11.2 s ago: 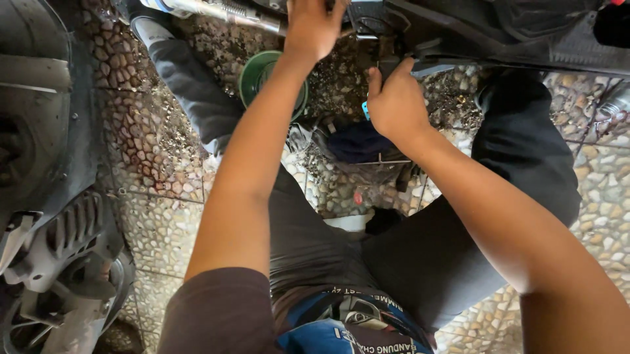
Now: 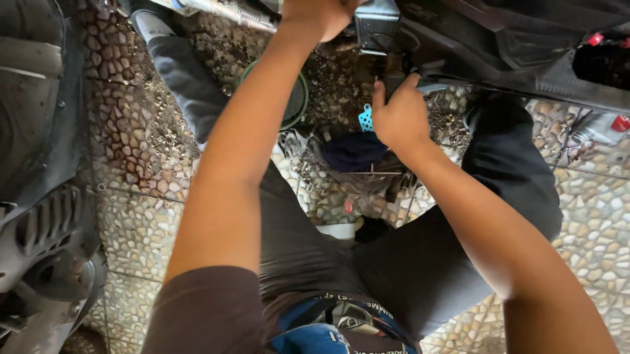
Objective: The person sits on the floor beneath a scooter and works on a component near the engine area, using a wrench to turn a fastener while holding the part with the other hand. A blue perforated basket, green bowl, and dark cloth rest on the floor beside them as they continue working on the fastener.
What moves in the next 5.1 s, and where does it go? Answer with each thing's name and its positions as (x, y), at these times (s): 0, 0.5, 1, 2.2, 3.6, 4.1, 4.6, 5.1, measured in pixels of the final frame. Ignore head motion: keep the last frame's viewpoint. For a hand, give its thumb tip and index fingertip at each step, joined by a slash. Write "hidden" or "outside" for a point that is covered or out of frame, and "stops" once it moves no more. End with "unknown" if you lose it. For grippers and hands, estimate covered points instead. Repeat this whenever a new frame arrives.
silver metal wrench: hidden hidden outside outside (308, 92) (320, 117) (322, 113) (323, 127)
left hand: outside/(342, 4) outside outside outside (317, 88)/(312, 91) (322, 121)/(324, 118) (323, 119)/(324, 123) (323, 136)/(323, 133)
right hand: (378, 83)/(410, 81) (386, 70)/(422, 67) (385, 59)/(422, 56) (386, 52)/(422, 51) (386, 60)/(415, 57) (391, 39)/(396, 48) (388, 32)/(395, 41) (379, 37)/(386, 46)

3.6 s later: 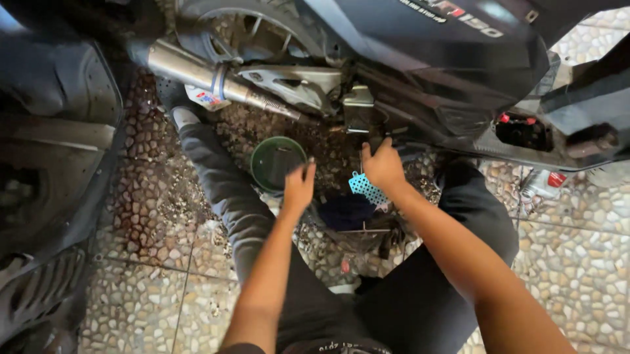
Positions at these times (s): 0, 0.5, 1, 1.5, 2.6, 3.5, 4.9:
silver metal wrench: (307, 168) (314, 192) (316, 189) (317, 201) (323, 158) hidden (330, 92)
left hand: (314, 164)/(310, 168) (316, 194)/(318, 193) (317, 194)/(317, 198) (317, 208)/(317, 206) (327, 161)/(324, 155) (339, 89)/(334, 87) (340, 94)/(319, 96)
right hand: (365, 143)/(385, 142) (367, 131)/(371, 138) (364, 128)/(370, 133) (358, 130)/(363, 136) (359, 131)/(372, 135) (359, 131)/(370, 137) (358, 133)/(368, 140)

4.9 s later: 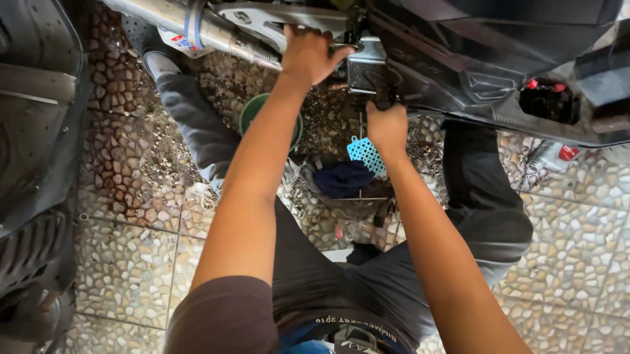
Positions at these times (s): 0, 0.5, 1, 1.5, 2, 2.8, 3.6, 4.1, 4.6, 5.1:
silver metal wrench: (340, 45) (352, 43) (353, 43) (353, 44) (354, 40) (358, 42) (358, 40) (354, 45) (350, 50) (355, 41)
left hand: (352, 50)/(325, 49) (362, 44)/(340, 65) (360, 43)/(353, 20) (362, 49)/(331, 54) (361, 39)/(340, 45) (364, 50)/(334, 45) (363, 41)/(346, 45) (357, 48)/(335, 36) (361, 55)/(332, 49) (363, 41)/(345, 45)

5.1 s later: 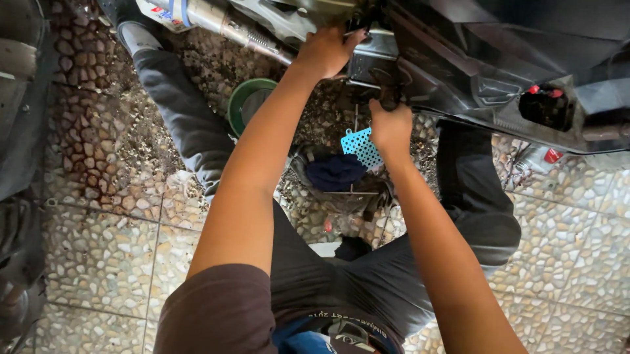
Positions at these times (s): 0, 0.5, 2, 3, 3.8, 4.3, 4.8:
silver metal wrench: (353, 33) hidden hidden hidden (335, 96) (318, 120) (330, 100)
right hand: (372, 100)/(374, 112) (374, 99)/(375, 113) (373, 97)/(374, 114) (374, 97)/(385, 107) (382, 101)/(398, 108) (372, 178)/(376, 176) (367, 224)/(370, 214)

